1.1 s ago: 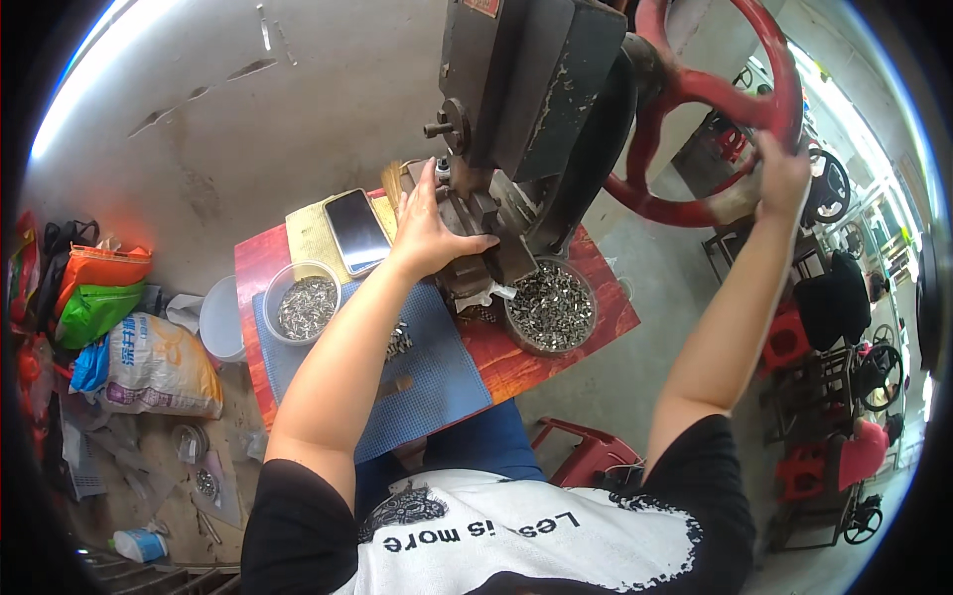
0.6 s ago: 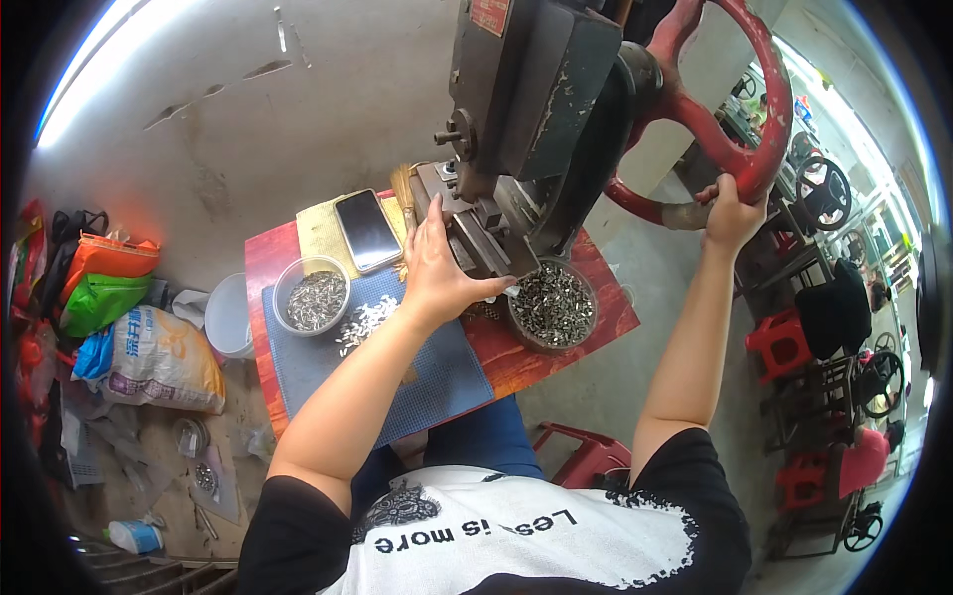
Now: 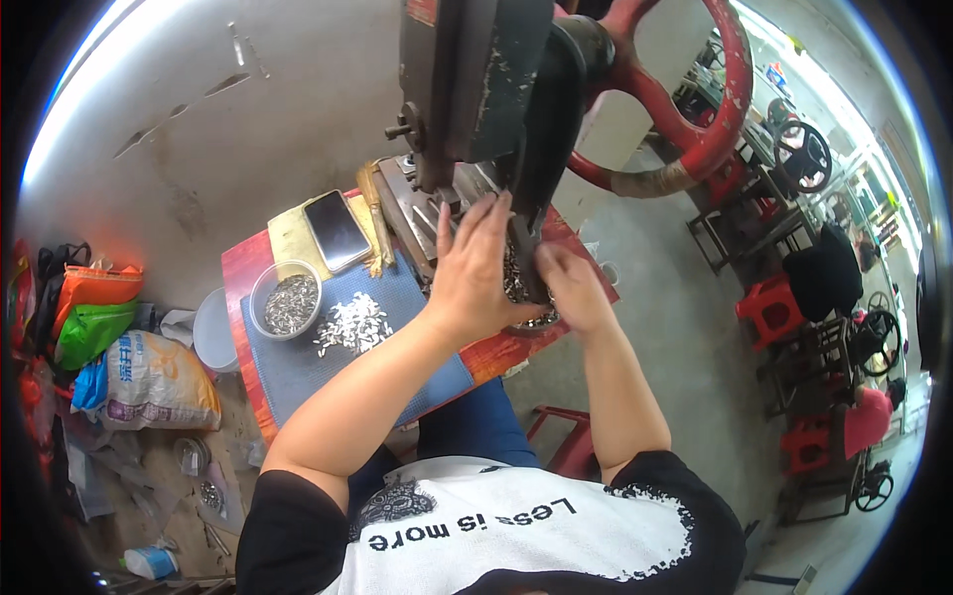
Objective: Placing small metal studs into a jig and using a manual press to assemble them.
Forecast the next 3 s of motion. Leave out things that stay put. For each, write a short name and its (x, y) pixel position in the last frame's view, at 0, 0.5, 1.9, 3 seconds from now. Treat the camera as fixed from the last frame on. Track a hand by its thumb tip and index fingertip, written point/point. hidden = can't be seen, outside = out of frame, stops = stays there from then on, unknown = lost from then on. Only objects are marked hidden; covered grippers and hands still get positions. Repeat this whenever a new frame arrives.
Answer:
dark metal jig bar with holes: (529, 265) (558, 270) (344, 397) (344, 397)
flat gray metal strip: hidden (408, 287) (409, 310) (409, 310)
left hand: (531, 304)/(499, 192) (434, 331)/(385, 253) (320, 356)/(318, 347) (326, 349)/(315, 342)
right hand: (547, 244)/(542, 242) (556, 248)/(543, 255) (344, 343)/(339, 330) unknown

